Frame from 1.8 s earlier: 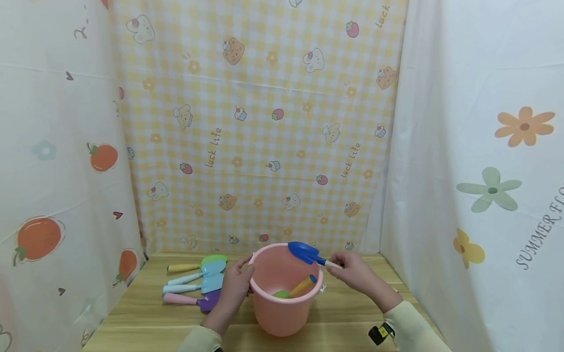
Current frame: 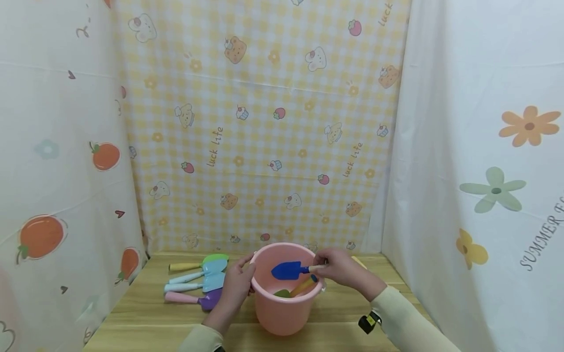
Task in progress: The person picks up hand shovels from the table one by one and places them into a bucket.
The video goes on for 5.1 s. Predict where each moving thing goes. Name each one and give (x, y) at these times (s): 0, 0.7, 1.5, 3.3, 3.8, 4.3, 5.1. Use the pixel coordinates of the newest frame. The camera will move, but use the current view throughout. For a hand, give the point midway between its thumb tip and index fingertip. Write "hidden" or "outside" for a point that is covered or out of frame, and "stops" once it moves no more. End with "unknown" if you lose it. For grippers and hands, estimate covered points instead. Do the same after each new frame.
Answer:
dark blue shovel with wooden handle: (298, 270) (293, 273) (289, 278) (285, 287) stops
right hand: (309, 273) (302, 275) (295, 278) (294, 283) (291, 278) (290, 280) (292, 264)

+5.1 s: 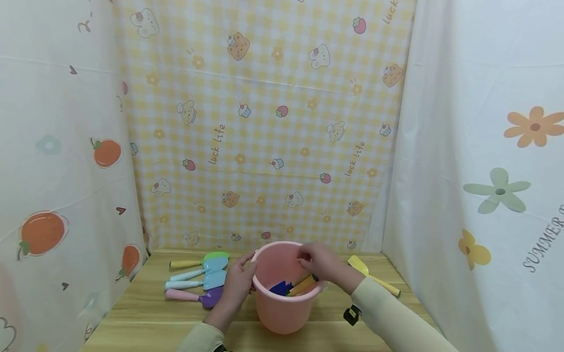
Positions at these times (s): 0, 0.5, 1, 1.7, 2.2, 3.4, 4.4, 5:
right hand: (294, 263) (316, 255) (343, 256) (374, 273) (377, 283) (372, 291) (366, 287) (363, 287)

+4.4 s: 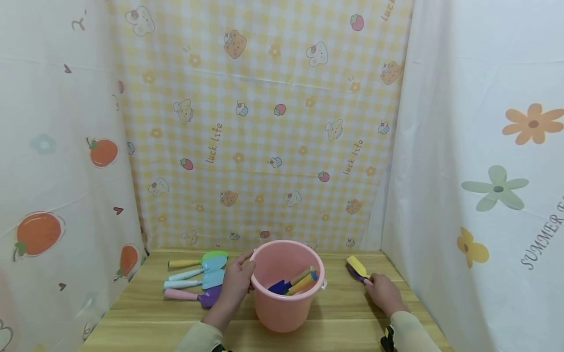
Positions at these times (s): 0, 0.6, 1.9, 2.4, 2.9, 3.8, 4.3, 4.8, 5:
purple shovel with pink handle: (364, 280) (361, 280) (352, 278) (352, 276) (351, 273) (342, 261) (338, 259) (330, 259) (328, 260)
right hand: (365, 286) (362, 286) (353, 286) (354, 283) (353, 279) (345, 269) (341, 266) (337, 267) (334, 267)

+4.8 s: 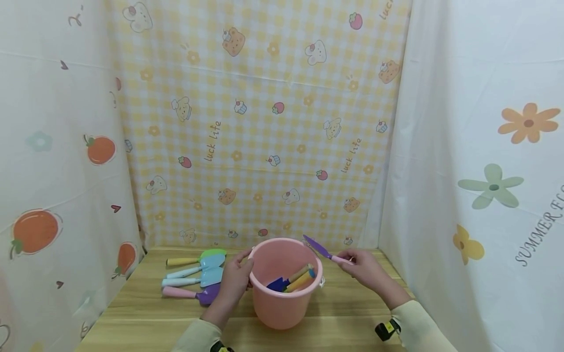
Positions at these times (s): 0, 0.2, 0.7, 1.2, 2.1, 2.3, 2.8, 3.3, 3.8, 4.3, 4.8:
purple shovel with pink handle: (329, 256) (327, 257) (322, 257) (316, 259) (307, 259) (304, 260) (301, 262) (297, 266) (294, 267) (291, 267) (288, 268)
right hand: (335, 264) (332, 265) (328, 265) (320, 266) (309, 265) (308, 265) (306, 268) (302, 268) (301, 269) (294, 269) (292, 268)

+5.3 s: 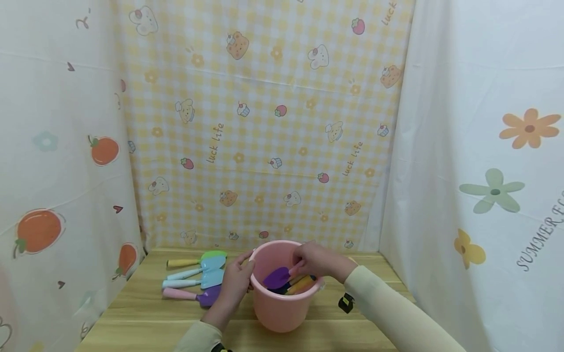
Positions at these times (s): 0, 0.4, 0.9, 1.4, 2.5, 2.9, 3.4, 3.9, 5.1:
right hand: (290, 274) (290, 275) (287, 276) (288, 276) (288, 274) (288, 272) (299, 253) (338, 255) (367, 281)

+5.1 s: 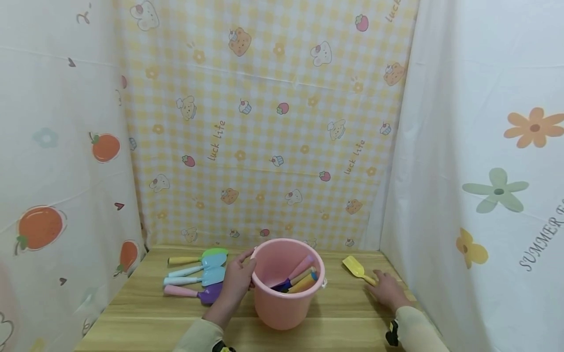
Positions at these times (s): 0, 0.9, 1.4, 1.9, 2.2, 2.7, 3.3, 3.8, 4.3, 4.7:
yellow shovel: (362, 275) (363, 275) (364, 276) (362, 274) (361, 271) (359, 267) (357, 264) (356, 263) (353, 261) (350, 259)
right hand: (368, 280) (367, 284) (369, 287) (366, 284) (365, 282) (364, 279) (362, 275) (360, 274) (357, 271) (354, 269)

